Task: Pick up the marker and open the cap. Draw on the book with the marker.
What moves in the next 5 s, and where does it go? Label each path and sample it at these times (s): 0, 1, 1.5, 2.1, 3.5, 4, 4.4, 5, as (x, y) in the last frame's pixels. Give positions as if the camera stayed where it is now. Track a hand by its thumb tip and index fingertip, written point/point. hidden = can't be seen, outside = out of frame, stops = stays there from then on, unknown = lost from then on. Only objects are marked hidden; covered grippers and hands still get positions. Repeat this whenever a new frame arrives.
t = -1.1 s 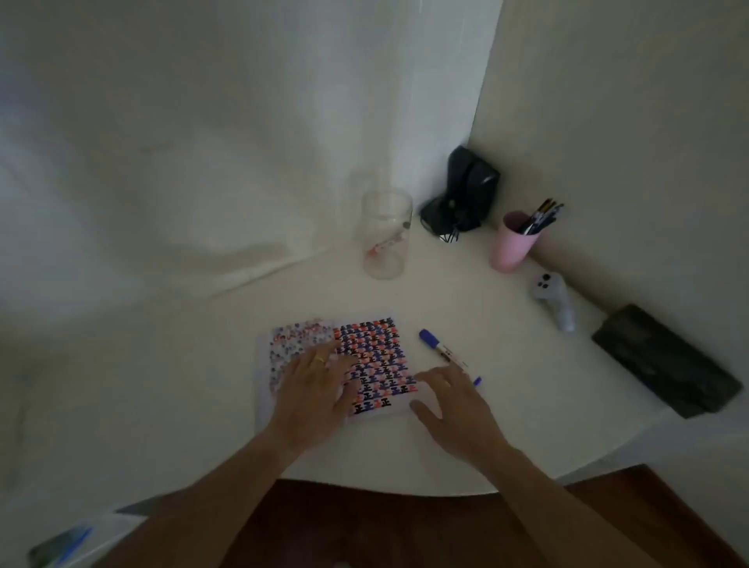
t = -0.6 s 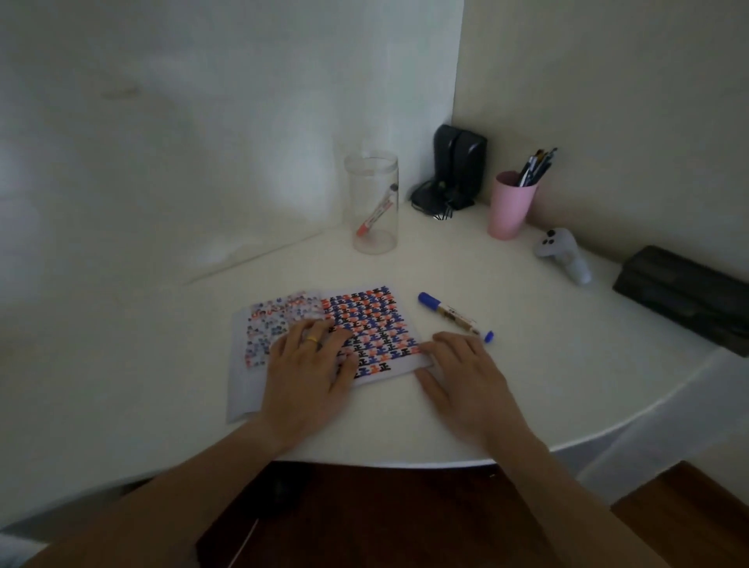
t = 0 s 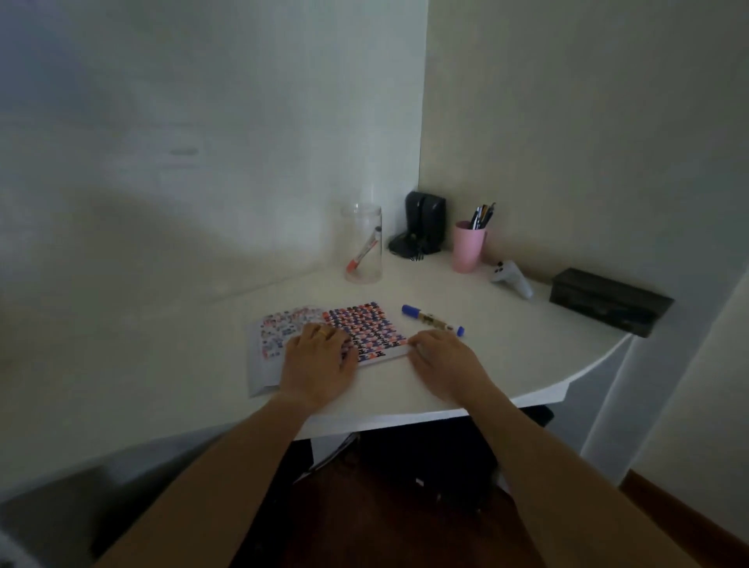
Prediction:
white marker with blue end: (433, 321) (382, 284) (387, 287) (384, 286) (423, 322) stops
blue marker cap: (411, 312) (356, 283) (363, 305) (360, 305) (360, 331) stops
left hand: (351, 348)/(342, 349) (358, 293)/(342, 274) (366, 302)/(363, 302) (373, 292)/(361, 311) (363, 329)/(366, 319) stops
right hand: (413, 348)/(412, 345) (380, 287)/(384, 277) (375, 284)/(372, 292) (374, 281)/(365, 299) (397, 333)/(394, 332) (393, 338)/(391, 336) stops

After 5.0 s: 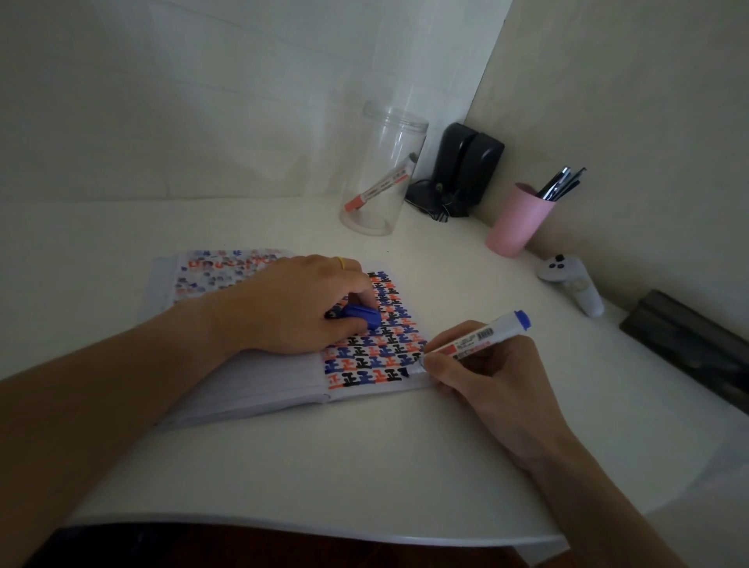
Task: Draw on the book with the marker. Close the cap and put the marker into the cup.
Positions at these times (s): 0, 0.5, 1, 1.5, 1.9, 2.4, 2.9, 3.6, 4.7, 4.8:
white marker with blue end: (474, 341) (479, 338) (464, 256) (439, 259) (411, 262) (404, 263) (430, 253) (419, 215) (375, 188) (375, 188)
blue marker cap: (358, 315) (358, 315) (359, 316) (342, 274) (353, 274) (355, 276) (391, 262) (393, 246) (351, 205) (351, 205)
left hand: (371, 322)/(379, 304) (372, 322)/(378, 305) (370, 320)/(378, 303) (355, 279)/(356, 259) (366, 275)/(368, 257) (380, 271)/(377, 263) (372, 232)/(383, 249) (338, 279)/(350, 253) stops
right hand: (425, 358)/(426, 355) (434, 360)/(433, 360) (431, 256)/(432, 252) (435, 256)/(446, 248) (417, 257)/(424, 252) (423, 252)/(407, 248) (448, 243)/(430, 231) (424, 190)/(452, 161) (423, 102)/(413, 104) (421, 113)/(416, 111)

